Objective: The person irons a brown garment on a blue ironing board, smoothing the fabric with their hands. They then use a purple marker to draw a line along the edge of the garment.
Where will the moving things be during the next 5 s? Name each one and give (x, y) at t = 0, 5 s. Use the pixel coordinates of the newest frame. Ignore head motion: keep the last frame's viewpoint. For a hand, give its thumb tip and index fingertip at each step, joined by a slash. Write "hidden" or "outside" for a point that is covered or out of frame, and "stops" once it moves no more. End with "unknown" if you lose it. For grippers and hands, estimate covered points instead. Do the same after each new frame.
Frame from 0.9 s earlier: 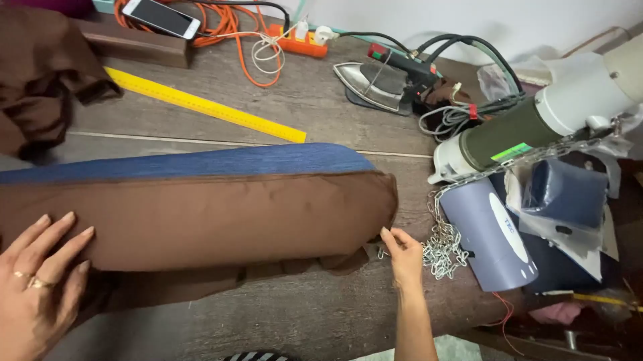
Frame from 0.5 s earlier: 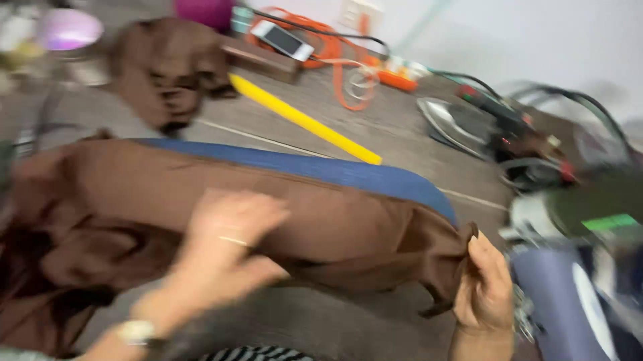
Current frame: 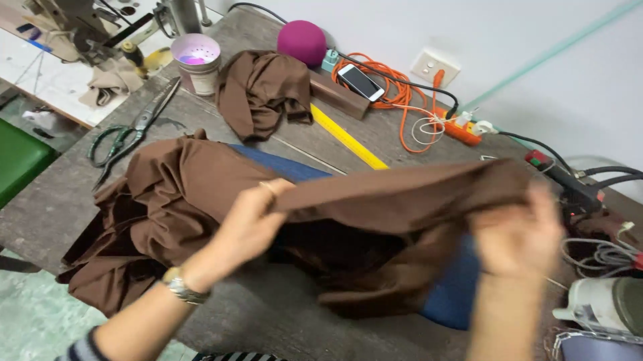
right hand: (531, 186)/(522, 176) (499, 271)/(504, 264)

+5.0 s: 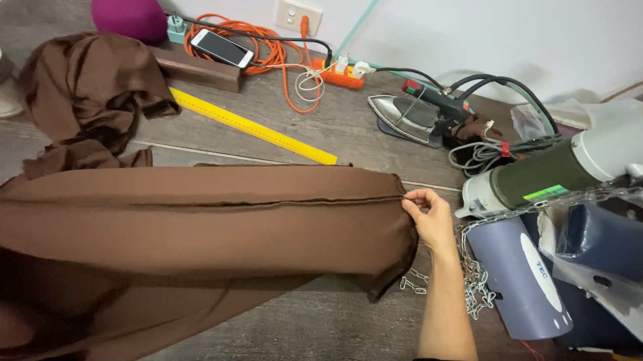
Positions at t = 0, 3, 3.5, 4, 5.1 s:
long brown garment: (171, 236) (168, 241) (176, 252) (184, 248) (176, 244)
right hand: (404, 203)/(406, 194) (409, 197)/(412, 192) (452, 196)/(454, 193) (408, 193)/(410, 195) (376, 209)/(384, 183)

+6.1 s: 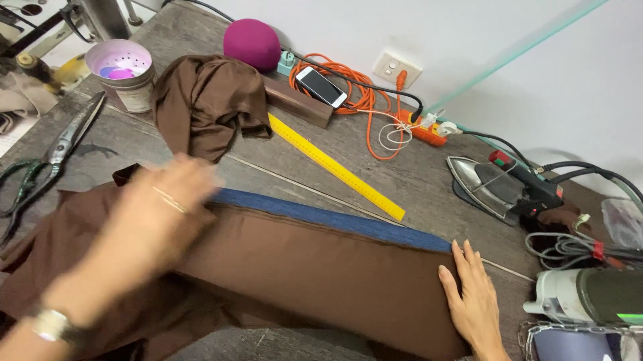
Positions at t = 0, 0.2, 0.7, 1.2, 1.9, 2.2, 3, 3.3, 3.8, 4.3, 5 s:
long brown garment: (216, 266) (231, 279) (218, 259) (215, 259) (218, 263) (218, 298) (209, 302) (215, 303) stops
left hand: (199, 220)/(212, 186) (248, 258)/(259, 210) (163, 199)/(160, 184) (142, 196)/(121, 205) (201, 215)/(202, 174) (278, 265)/(288, 217) stops

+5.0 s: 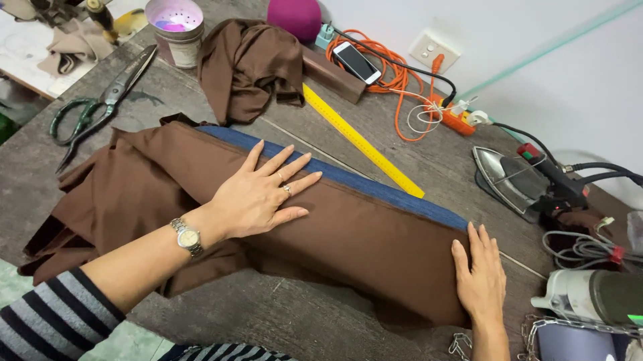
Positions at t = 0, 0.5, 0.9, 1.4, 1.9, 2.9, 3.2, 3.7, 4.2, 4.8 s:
long brown garment: (246, 243) (247, 242) (245, 241) (239, 210) (250, 207) (278, 210) (282, 211) (285, 213) (311, 214) (323, 219)
left hand: (305, 214)/(321, 174) (308, 213)/(324, 174) (308, 215)/(323, 172) (400, 267)/(420, 228) (440, 282)/(448, 240) (435, 280)/(445, 240) (439, 280)/(446, 240) (437, 277)/(444, 237) (457, 286)/(460, 241) (459, 286)/(462, 241)

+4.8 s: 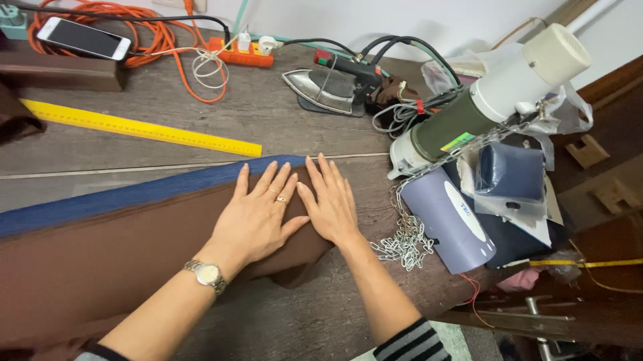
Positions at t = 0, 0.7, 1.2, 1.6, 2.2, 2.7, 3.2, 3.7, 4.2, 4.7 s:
long brown garment: (136, 256) (205, 236) (223, 224) (227, 226) (229, 220) (223, 218) (198, 230) (196, 229) (185, 239) (181, 240)
steam iron: (333, 85) (333, 85) (333, 85) (333, 85) (333, 85) (333, 85) (333, 90) (336, 91) (337, 91) (331, 109)
left hand: (308, 222)/(294, 179) (311, 225)/(306, 179) (303, 223)/(306, 179) (298, 223)/(303, 180) (302, 225)/(313, 177) (298, 227)/(312, 177) (299, 226)/(308, 180) (294, 215)/(311, 178) (304, 223)/(305, 181) (311, 212)/(308, 175)
right hand: (299, 186)/(307, 159) (311, 190)/(318, 163) (317, 192)/(319, 163) (316, 178)/(309, 145) (306, 190)/(296, 161) (307, 191)/(295, 162) (338, 78)/(342, 61) (328, 77)/(341, 72) (322, 78)/(349, 78) (315, 92)/(337, 98)

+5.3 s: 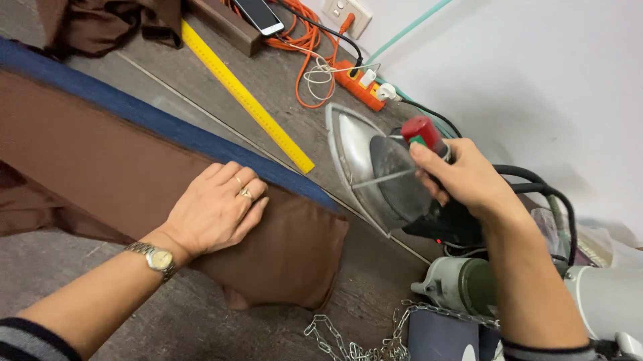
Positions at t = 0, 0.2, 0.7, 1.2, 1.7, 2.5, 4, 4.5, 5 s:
long brown garment: (116, 180) (105, 179) (80, 168) (92, 209) (120, 204) (140, 196) (170, 223) (170, 188) (171, 249)
steam iron: (397, 178) (376, 208) (337, 236) (329, 234) (301, 211) (295, 189) (409, 177) (416, 174) (416, 174)
left hand: (269, 205)/(254, 200) (263, 194)/(248, 194) (247, 170)/(241, 181) (131, 164)/(150, 137) (127, 163)/(144, 136) (127, 154)/(141, 132) (103, 168)/(131, 141) (320, 220)/(315, 196) (287, 179)/(266, 171)
right hand: (407, 145)/(423, 181) (394, 179)/(416, 208) (343, 213)/(368, 230) (326, 211)/(358, 225) (291, 185)/(335, 196) (275, 154)/(337, 159) (414, 150)/(418, 172) (361, 199)/(363, 183) (263, 269)/(278, 224)

